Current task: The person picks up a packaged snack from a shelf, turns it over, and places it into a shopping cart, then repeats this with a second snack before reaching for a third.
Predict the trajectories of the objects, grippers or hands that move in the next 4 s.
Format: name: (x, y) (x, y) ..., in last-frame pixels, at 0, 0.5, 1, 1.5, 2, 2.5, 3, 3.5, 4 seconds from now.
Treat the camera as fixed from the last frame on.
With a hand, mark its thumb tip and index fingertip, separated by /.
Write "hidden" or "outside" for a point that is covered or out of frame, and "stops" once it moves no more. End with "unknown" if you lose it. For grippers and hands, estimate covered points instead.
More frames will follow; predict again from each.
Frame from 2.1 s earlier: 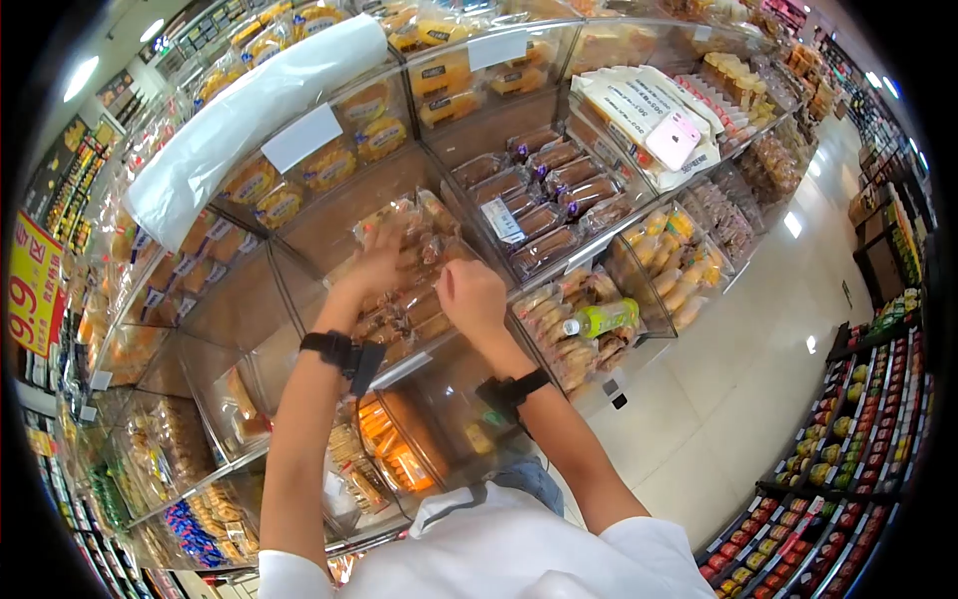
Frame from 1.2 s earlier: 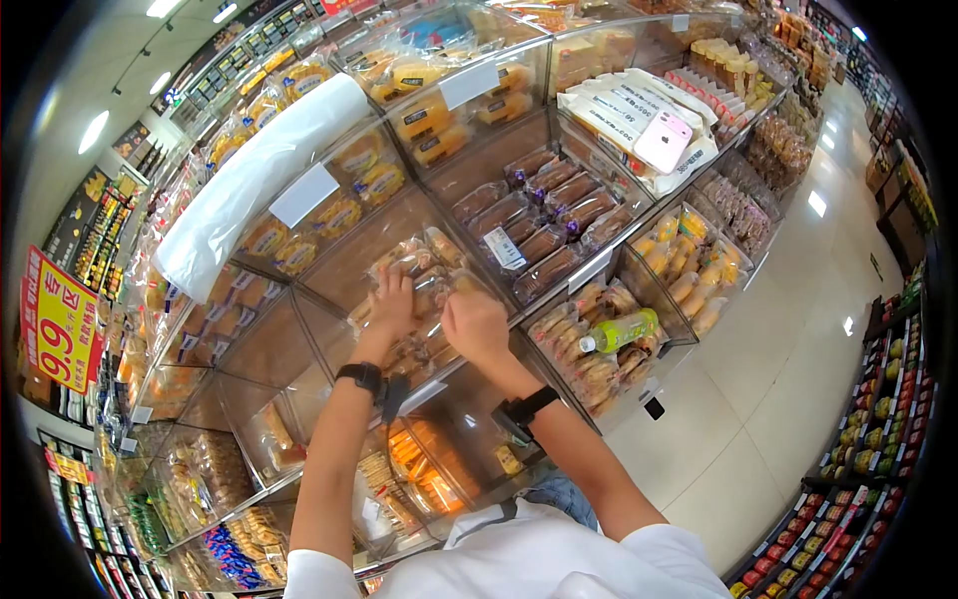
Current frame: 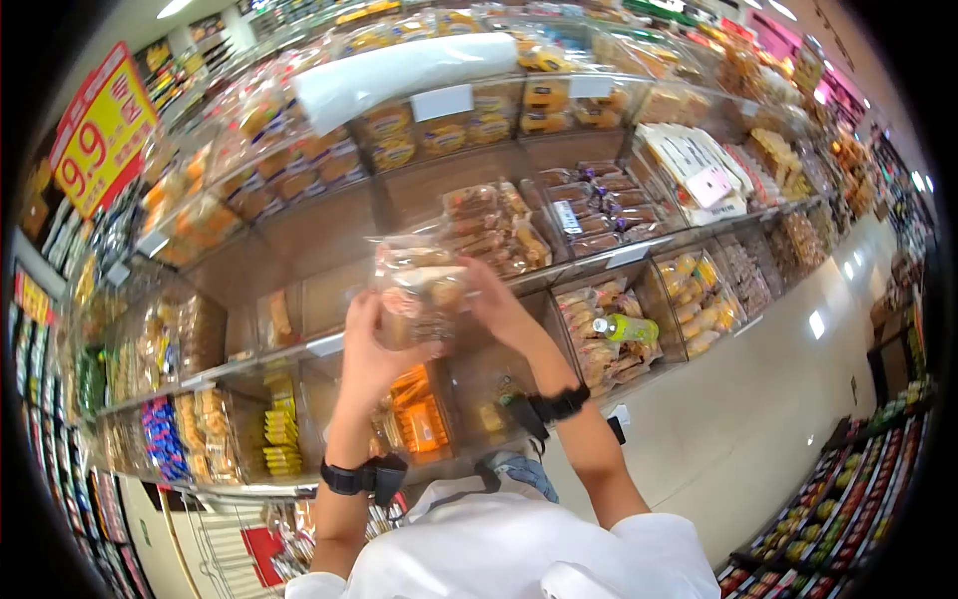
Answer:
bunch of clear-wrapped brown snack cakes: (418, 292) (405, 398) (378, 423) (384, 415) (383, 410) (368, 403) (386, 396) (410, 377) (398, 389)
left hand: (432, 347)/(396, 295) (393, 433)/(379, 409) (342, 440)/(349, 436) (338, 429)/(346, 425) (332, 426)/(340, 420) (336, 424)/(342, 417) (349, 425)/(348, 413) (343, 423)/(343, 415) (370, 426)/(355, 411)
right hand: (464, 303)/(458, 268) (443, 409)/(427, 386) (420, 423)/(407, 401) (415, 429)/(422, 392) (429, 402)/(428, 376) (399, 401)/(386, 384) (437, 377)/(415, 373) (474, 356)/(426, 338) (435, 385)/(421, 366)

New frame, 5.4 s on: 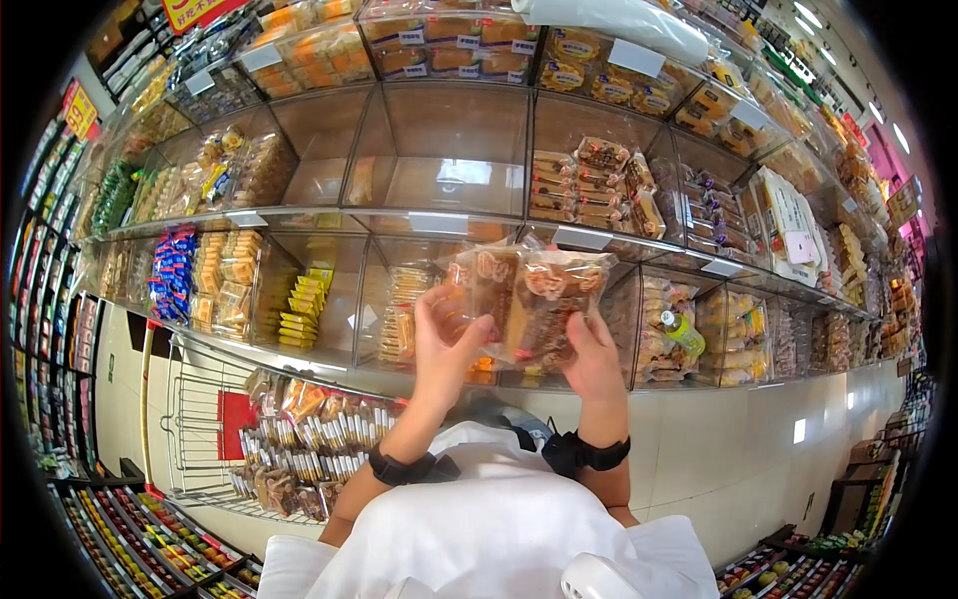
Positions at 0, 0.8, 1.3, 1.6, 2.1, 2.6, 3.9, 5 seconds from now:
bunch of clear-wrapped brown snack cakes: (527, 302) (532, 297) (527, 304) (533, 313) (521, 313) (517, 308) (517, 303) (507, 304)
left hand: (483, 322)/(452, 290) (477, 316)/(472, 274) (473, 315)/(466, 273) (473, 316)/(470, 276) (472, 320)/(461, 279) (466, 319)/(456, 276) (470, 316)/(461, 276) (460, 314)/(453, 278)
right hand: (573, 313)/(560, 273) (588, 300)/(562, 278) (582, 308)/(556, 285) (590, 314)/(558, 296) (564, 317)/(551, 289) (550, 315)/(540, 287) (538, 320)/(546, 278) (531, 315)/(534, 280)

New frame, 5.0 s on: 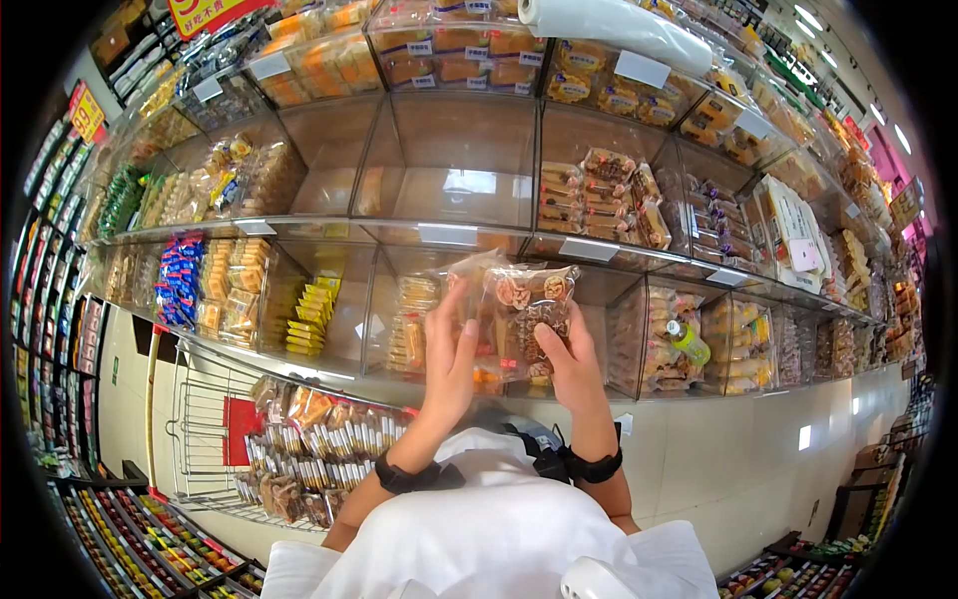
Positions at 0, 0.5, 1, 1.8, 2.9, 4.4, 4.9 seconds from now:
bunch of clear-wrapped brown snack cakes: (516, 316) (518, 316) (521, 316) (515, 315) (351, 347) (277, 434) (220, 476)
left hand: (471, 326)/(463, 289) (471, 325)/(461, 284) (475, 326)/(465, 287) (467, 329)/(454, 286) (333, 374)/(306, 352) (269, 443)/(266, 433) (233, 486)/(191, 468)
right hand: (541, 327)/(543, 292) (543, 326)/(544, 293) (548, 324)/(547, 291) (541, 320)/(538, 289) (380, 344)/(375, 310) (283, 410)/(269, 387) (327, 394)/(318, 380)

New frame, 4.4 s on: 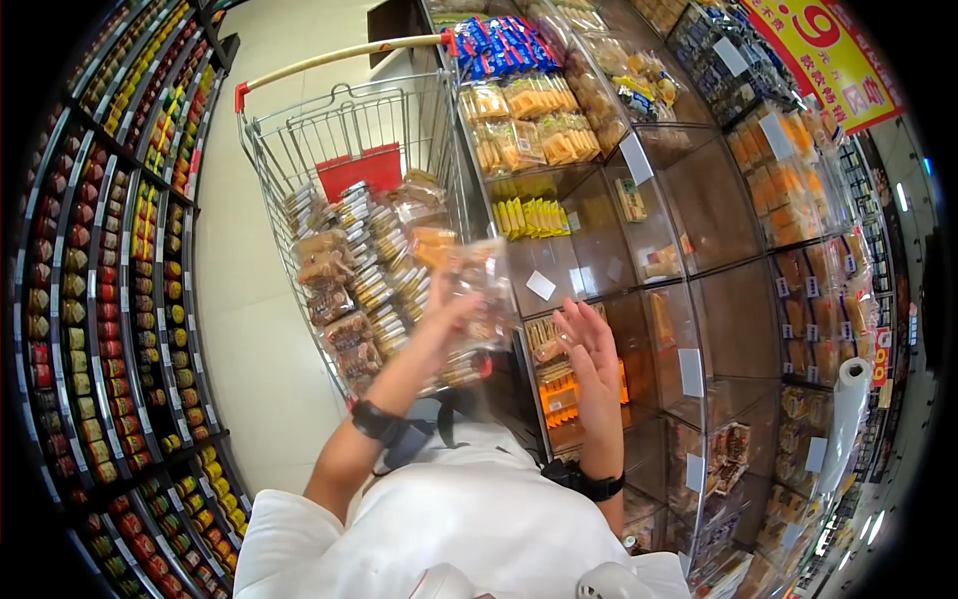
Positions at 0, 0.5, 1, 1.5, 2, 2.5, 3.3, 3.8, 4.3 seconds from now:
bunch of clear-wrapped brown snack cakes: (479, 292) (330, 188) (329, 208) (328, 218) (324, 224) (367, 241) hidden hidden hidden
left hand: (477, 297)/(455, 263) (323, 208)/(323, 145) (318, 221)/(319, 181) (326, 213)/(317, 191) (324, 235)/(322, 225) (391, 264)/(387, 240) (704, 498)/(715, 502) (741, 459)/(756, 455) (739, 448)/(749, 450)
right hand: (578, 344)/(580, 304) (571, 354)/(572, 332) (585, 391)/(589, 378) (632, 437)/(639, 427) (676, 490)/(680, 483) (703, 515)/(708, 511) (700, 528)/(707, 524) stops

